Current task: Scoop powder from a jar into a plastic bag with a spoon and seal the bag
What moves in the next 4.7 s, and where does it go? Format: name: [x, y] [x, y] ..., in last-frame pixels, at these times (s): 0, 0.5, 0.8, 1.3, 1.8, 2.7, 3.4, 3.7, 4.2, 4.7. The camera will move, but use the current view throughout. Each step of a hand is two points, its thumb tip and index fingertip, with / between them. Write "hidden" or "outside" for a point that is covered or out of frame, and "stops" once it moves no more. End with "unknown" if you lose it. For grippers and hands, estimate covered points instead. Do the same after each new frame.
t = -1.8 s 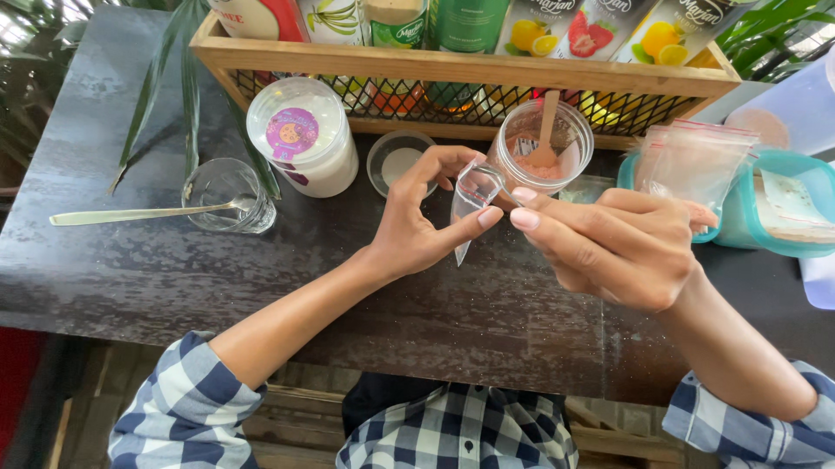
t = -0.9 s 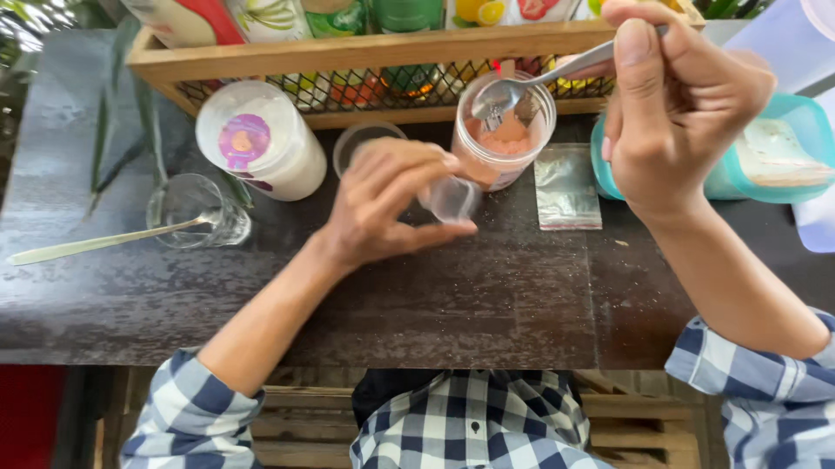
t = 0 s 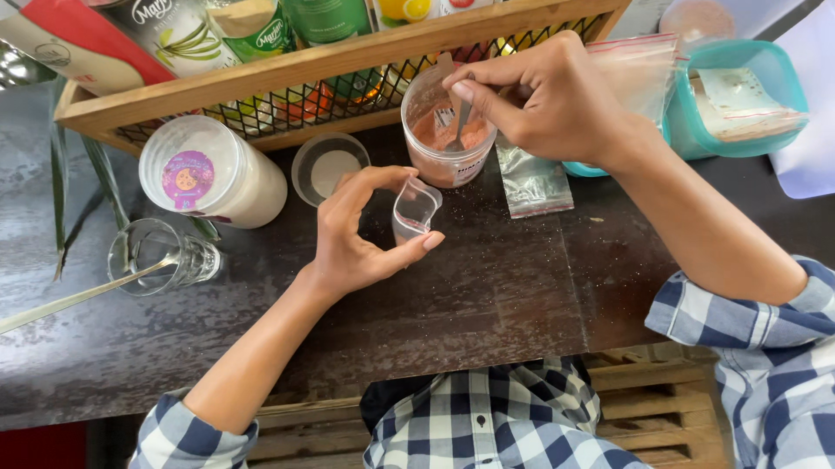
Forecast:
short metal teaspoon: [463, 117] [465, 107] [481, 69] [469, 87] [417, 167] [466, 87] [454, 117] [455, 117] [454, 124] [469, 84]
left hand: [441, 232]/[411, 178] [441, 229]/[411, 176] [442, 226]/[411, 175] [434, 218]/[405, 166] [421, 212]/[398, 162] [436, 223]/[406, 163] [448, 241]/[412, 183] [435, 218]/[397, 167] [438, 217]/[401, 170] [434, 212]/[399, 165]
right hand: [458, 86]/[456, 106] [461, 62]/[459, 97] [496, 2]/[494, 50] [505, 19]/[497, 68] [455, 146]/[436, 139] [486, 35]/[471, 36] [452, 88]/[438, 86] [453, 87]/[441, 88] [449, 91]/[441, 111] [485, 29]/[470, 68]

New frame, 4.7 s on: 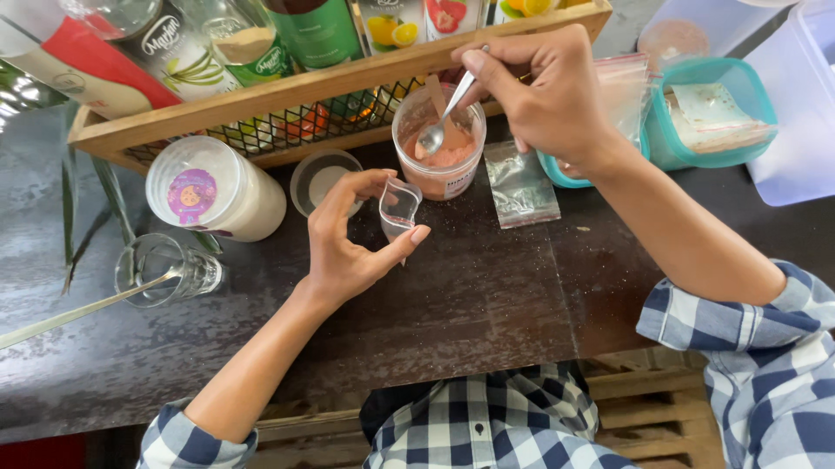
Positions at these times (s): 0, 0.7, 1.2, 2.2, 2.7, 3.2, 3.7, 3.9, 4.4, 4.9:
short metal teaspoon: [453, 103] [446, 106] [421, 152] [458, 91] [450, 136] [448, 130] [459, 94] [459, 91] [440, 124] [423, 159]
left hand: [424, 222]/[390, 179] [417, 219]/[385, 175] [415, 221]/[385, 177] [415, 220]/[388, 175] [435, 242]/[398, 189] [434, 239]/[397, 189] [429, 234]/[394, 185] [425, 233]/[391, 183] [423, 227]/[392, 180] [416, 231]/[390, 179]
right hand: [465, 53]/[454, 88] [475, 58]/[459, 66] [448, 122]/[436, 118] [484, 57]/[468, 50] [446, 111]/[440, 117] [440, 98]/[438, 134] [473, 41]/[463, 75] [480, 33]/[467, 57] [467, 72]/[452, 83] [456, 116]/[454, 132]

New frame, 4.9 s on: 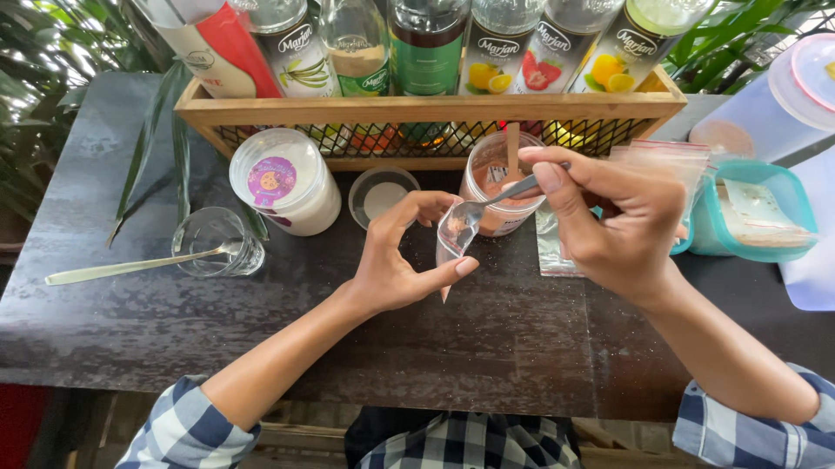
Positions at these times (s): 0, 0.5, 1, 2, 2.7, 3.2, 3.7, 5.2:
small clear zip bag: [454, 241] [452, 244] [449, 243] [432, 226] [448, 232] [454, 236] stops
short metal teaspoon: [504, 194] [481, 221] [463, 240] [523, 172] [513, 178] [538, 150] [522, 163] [505, 173]
left hand: [471, 258]/[457, 205] [470, 258]/[455, 204] [469, 255]/[457, 205] [441, 222]/[454, 189] [465, 248]/[456, 200] [472, 255]/[463, 205] [464, 243]/[463, 202] [471, 262]/[455, 200]
right hand: [547, 163]/[538, 177] [514, 218]/[499, 209] [493, 253]/[474, 239] [538, 139]/[526, 142] [517, 156]/[504, 157] [559, 108]/[542, 124] [562, 126]/[539, 130] [514, 144]/[499, 139]

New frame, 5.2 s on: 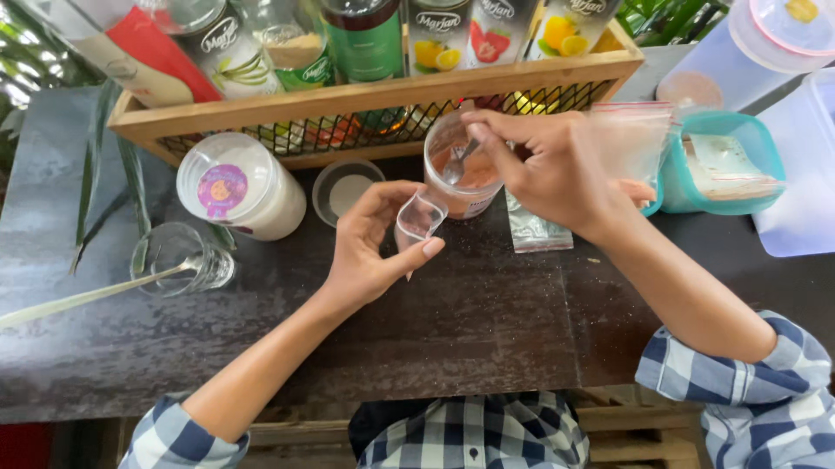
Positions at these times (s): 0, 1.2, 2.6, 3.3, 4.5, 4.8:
short metal teaspoon: [466, 151] [498, 113] [416, 224] [498, 137] [488, 128] [503, 108]
left hand: [443, 247]/[420, 185] [456, 246]/[428, 203] [435, 240]/[414, 190] [453, 254]/[425, 199] stops
right hand: [472, 120]/[455, 116] [521, 69]/[502, 107] [492, 280]/[438, 238] [503, 110]/[493, 104] [507, 81]/[494, 107] [537, 57]/[519, 73]

